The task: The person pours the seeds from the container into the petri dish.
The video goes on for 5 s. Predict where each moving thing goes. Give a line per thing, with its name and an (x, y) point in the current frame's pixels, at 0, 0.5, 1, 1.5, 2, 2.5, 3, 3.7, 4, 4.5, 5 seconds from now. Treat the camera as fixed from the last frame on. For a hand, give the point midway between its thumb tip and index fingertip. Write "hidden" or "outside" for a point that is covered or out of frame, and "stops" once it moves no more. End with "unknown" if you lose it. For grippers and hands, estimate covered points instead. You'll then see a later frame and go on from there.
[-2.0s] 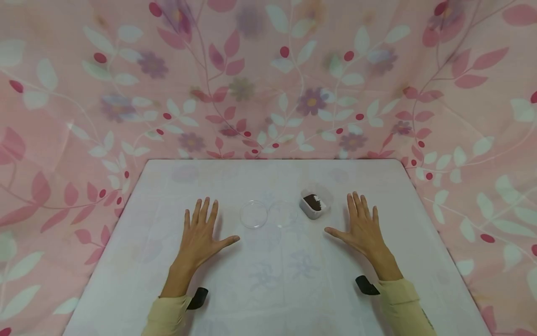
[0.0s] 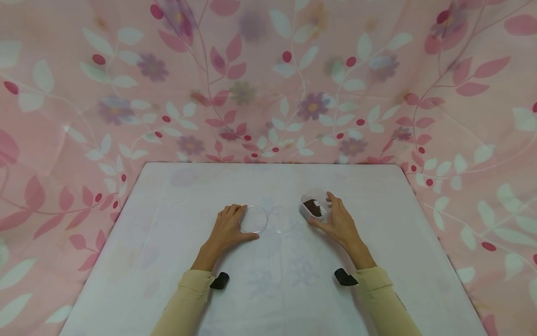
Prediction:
translucent plastic seed container: (315, 205) (314, 205) (312, 201) (301, 200) (288, 201) (281, 202) (276, 204) (270, 208) stops
right hand: (318, 207) (317, 206) (314, 203) (302, 200) (289, 202) (281, 203) (275, 205) (269, 208) (268, 209) stops

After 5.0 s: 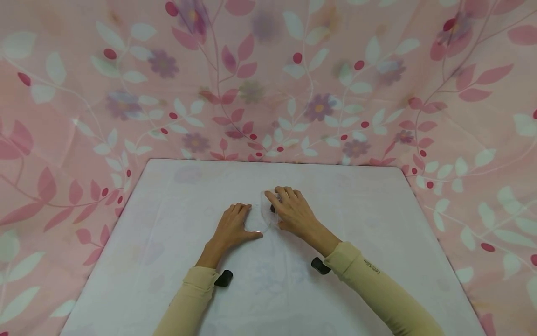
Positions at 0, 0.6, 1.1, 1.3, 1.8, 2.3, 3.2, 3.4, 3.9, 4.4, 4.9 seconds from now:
right hand: (270, 208) (268, 208) (266, 205) (265, 205) (264, 207) (265, 206) (264, 207) (265, 205) (269, 208) (275, 205) (282, 202)

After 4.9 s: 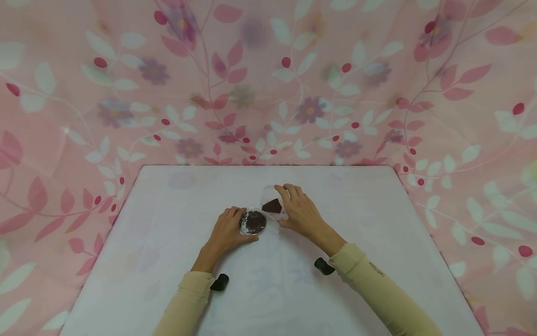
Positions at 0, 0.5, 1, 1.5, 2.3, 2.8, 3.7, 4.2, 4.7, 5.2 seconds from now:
translucent plastic seed container: (273, 203) (286, 201) (302, 199) (312, 200) (318, 203) (320, 205) (323, 207) stops
right hand: (275, 204) (288, 202) (304, 199) (313, 199) (317, 205) (320, 206) (325, 208) stops

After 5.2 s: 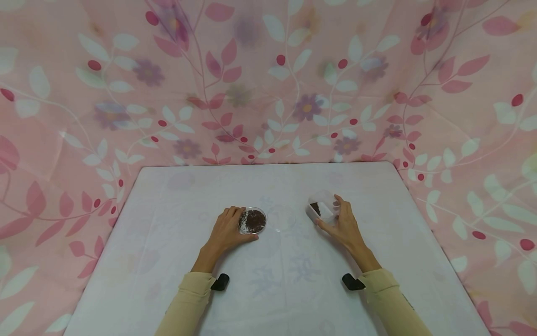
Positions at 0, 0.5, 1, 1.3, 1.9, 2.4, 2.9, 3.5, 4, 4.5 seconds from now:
right hand: (325, 209) (322, 207) (310, 202) (296, 203) (274, 213) stops

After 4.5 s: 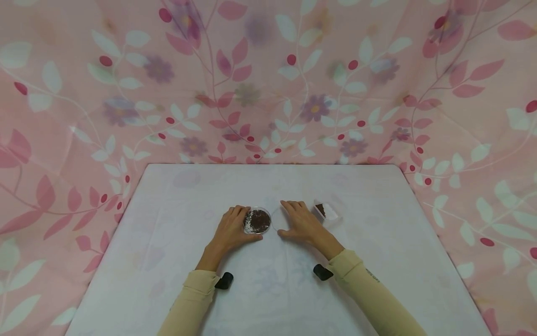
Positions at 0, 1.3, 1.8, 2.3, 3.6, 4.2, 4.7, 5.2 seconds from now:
clear petri dish lid: (284, 218) (283, 217) (281, 216) (275, 215) (271, 215) (266, 216) (262, 218) (262, 219)
right hand: (278, 217) (275, 216) (272, 214) (267, 213) (263, 214) (258, 216) (254, 218) (255, 222)

